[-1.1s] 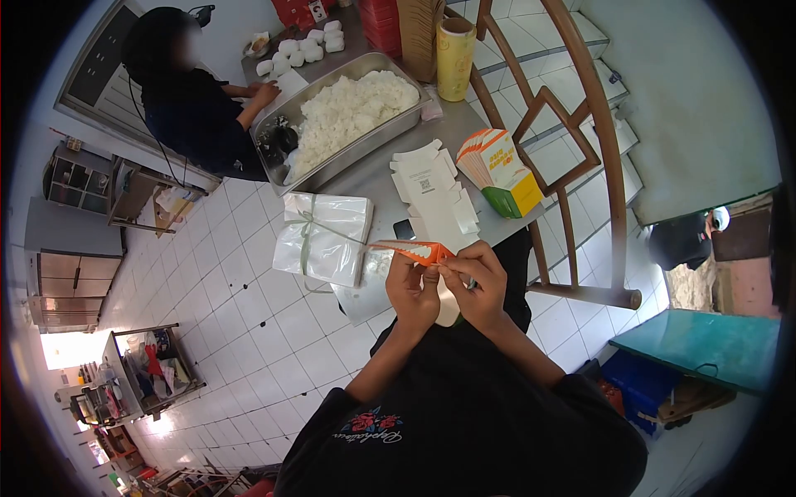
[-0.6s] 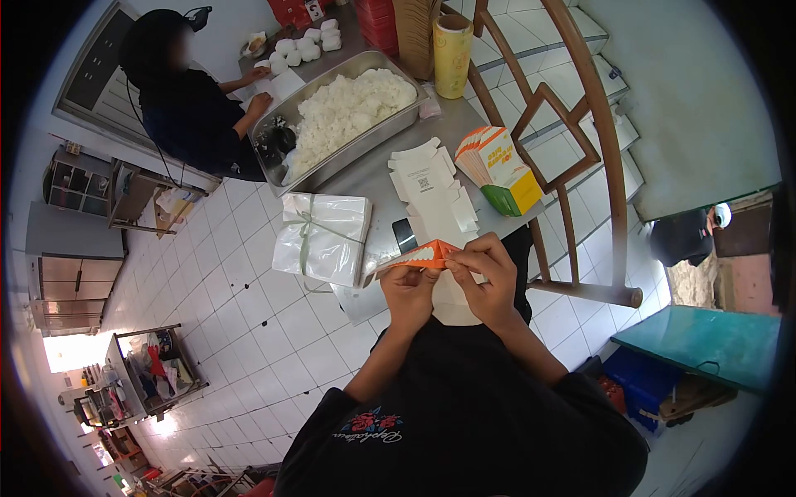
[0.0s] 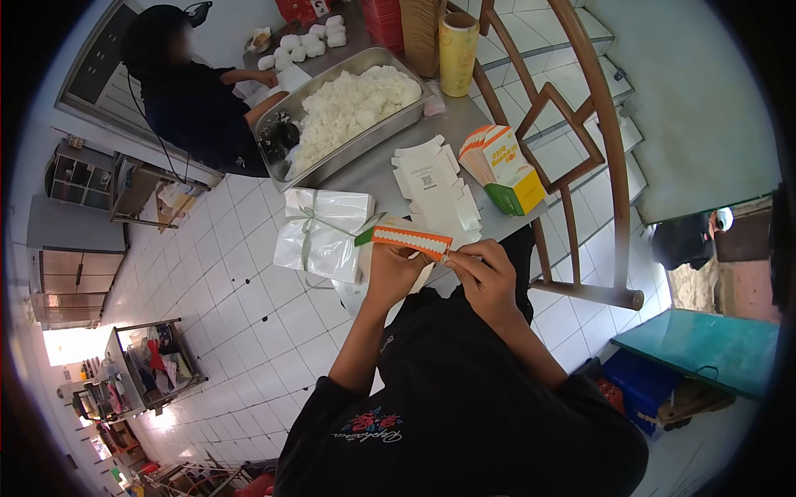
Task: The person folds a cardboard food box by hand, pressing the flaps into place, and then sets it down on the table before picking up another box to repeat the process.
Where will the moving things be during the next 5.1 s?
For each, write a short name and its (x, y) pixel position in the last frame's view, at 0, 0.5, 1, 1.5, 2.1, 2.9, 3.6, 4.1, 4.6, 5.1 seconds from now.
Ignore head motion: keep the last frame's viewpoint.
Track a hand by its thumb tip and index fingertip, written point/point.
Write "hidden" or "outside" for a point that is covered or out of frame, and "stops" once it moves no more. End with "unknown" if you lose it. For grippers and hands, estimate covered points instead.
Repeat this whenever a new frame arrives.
orange, yellow and green cardboard food box: (410, 242) (451, 256) (427, 222) (388, 253) (386, 241) (372, 242) (370, 237) (373, 222) (381, 224) (412, 220)
left hand: (439, 249)/(436, 238) (449, 250)/(449, 239) (456, 283)/(464, 283) (468, 272)/(456, 255) (462, 263)/(453, 254) (451, 255)/(443, 251) (443, 253)/(437, 245) (436, 251)/(435, 238) (442, 253)/(437, 240) (443, 261)/(445, 250)
right hand: (449, 265)/(450, 253) (456, 257)/(465, 251) (474, 239)/(474, 230) (464, 251)/(468, 246) (468, 242)/(470, 241) (464, 255)/(465, 249) (451, 261)/(449, 251) (439, 263)/(442, 253) (447, 267)/(453, 252) (457, 257)/(464, 243)

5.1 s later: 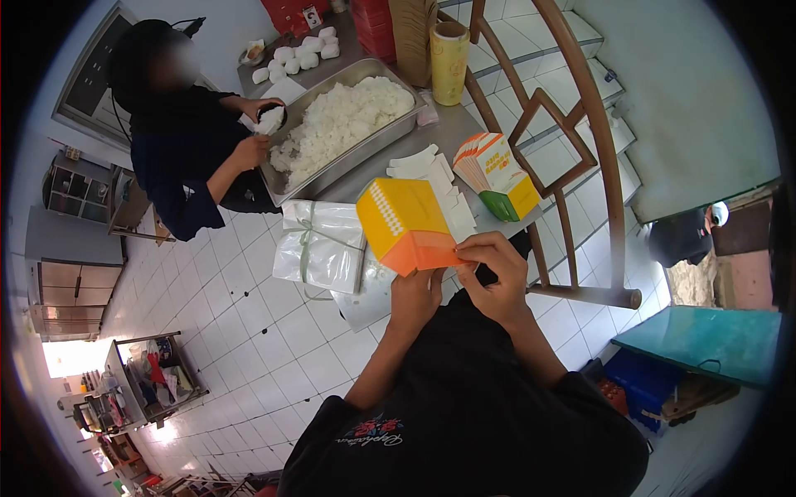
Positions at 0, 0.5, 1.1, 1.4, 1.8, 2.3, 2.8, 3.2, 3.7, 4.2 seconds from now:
orange, yellow and green cardboard food box: (408, 230) (408, 260) (416, 261) (410, 263) (406, 239) (428, 252) (436, 259) (436, 271) (423, 265) (417, 247)
left hand: (440, 269)/(441, 258) (454, 270)/(447, 254) (449, 271)/(442, 250) (440, 264)/(430, 253) (437, 265)/(431, 247) (409, 270)/(428, 243) (416, 258)/(418, 251) (450, 270)/(442, 250) (439, 271)/(430, 258) (431, 265)/(421, 253)
right hand: (453, 266)/(460, 251) (457, 261)/(457, 250) (463, 266)/(461, 257) (452, 271)/(448, 261) (449, 266)/(448, 258) (444, 272)/(436, 260) (454, 265)/(446, 256) (449, 267)/(450, 260) (453, 278)/(445, 261) (443, 283)/(442, 278)

